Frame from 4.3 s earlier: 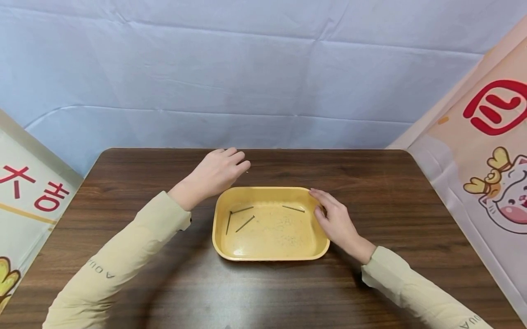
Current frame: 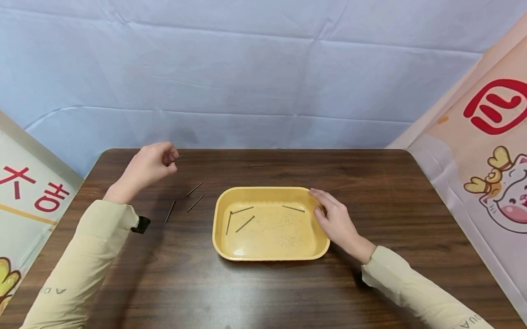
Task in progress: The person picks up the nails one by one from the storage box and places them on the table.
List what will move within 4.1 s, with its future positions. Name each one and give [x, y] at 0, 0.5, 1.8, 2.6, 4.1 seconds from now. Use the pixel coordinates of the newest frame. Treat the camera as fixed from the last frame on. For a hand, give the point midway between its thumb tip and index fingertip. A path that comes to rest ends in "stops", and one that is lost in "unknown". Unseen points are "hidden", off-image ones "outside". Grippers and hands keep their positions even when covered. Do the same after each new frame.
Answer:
long dark metal nail: [173, 159] [173, 160] [171, 179] [170, 188] [169, 191]
left hand: [180, 162] [179, 164] [177, 179] [177, 186] [179, 179]

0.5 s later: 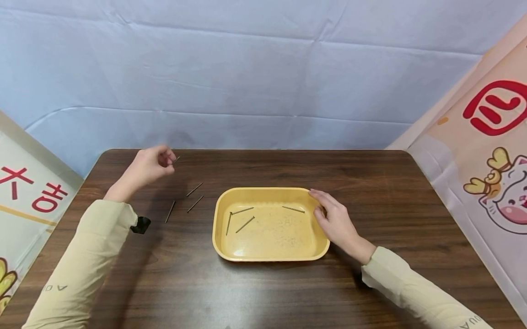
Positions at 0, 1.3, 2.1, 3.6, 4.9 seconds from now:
long dark metal nail: [173, 161] [171, 179] [169, 189] stops
left hand: [178, 165] [177, 179] [177, 187] [179, 179] [198, 171]

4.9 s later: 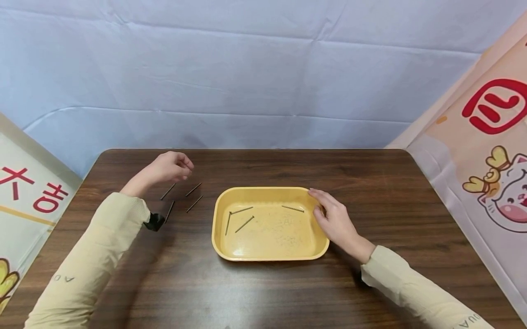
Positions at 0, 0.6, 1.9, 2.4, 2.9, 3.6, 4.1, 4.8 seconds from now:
left hand: [198, 171] [208, 168] [235, 168] [248, 173] [258, 177] [270, 181] [277, 185] [283, 185]

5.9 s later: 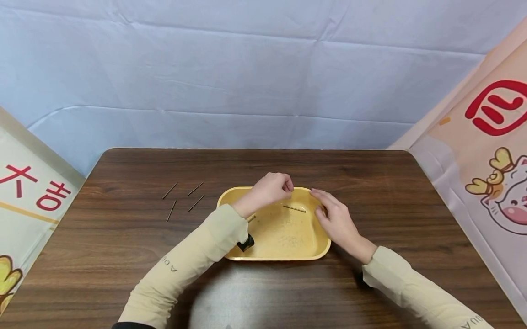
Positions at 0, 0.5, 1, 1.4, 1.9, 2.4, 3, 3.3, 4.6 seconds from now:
left hand: [296, 193] [301, 197] [303, 205] [305, 209] [305, 209] [304, 210] [300, 213] [300, 213] [301, 198]

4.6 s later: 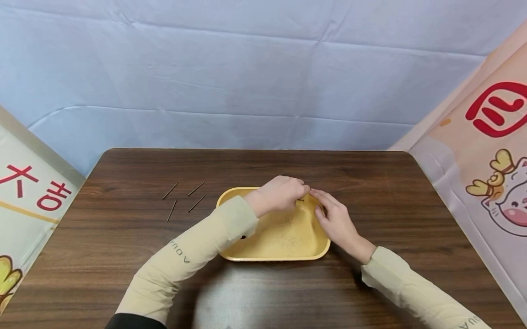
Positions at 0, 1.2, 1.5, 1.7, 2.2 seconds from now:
long dark metal nail: [299, 200] [295, 186] hidden hidden hidden
left hand: [302, 199] [299, 187] [299, 184] [299, 182] [293, 176]

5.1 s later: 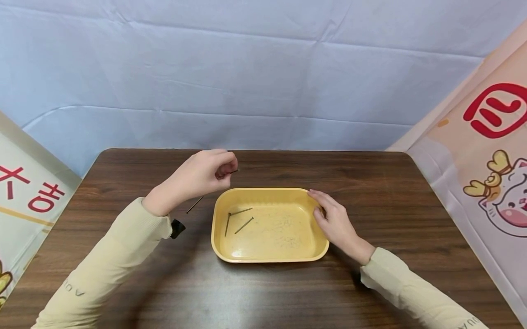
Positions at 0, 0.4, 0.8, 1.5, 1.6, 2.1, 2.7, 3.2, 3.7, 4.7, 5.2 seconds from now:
long dark metal nail: [231, 172] [220, 176] [211, 183] [202, 192] [201, 193] [200, 201] [195, 210] [196, 216] [195, 219] hidden hidden
left hand: [234, 174] [223, 178] [215, 183] [206, 193] [205, 194] [203, 201] [199, 210] [199, 217] [198, 220] [205, 211] [217, 201]

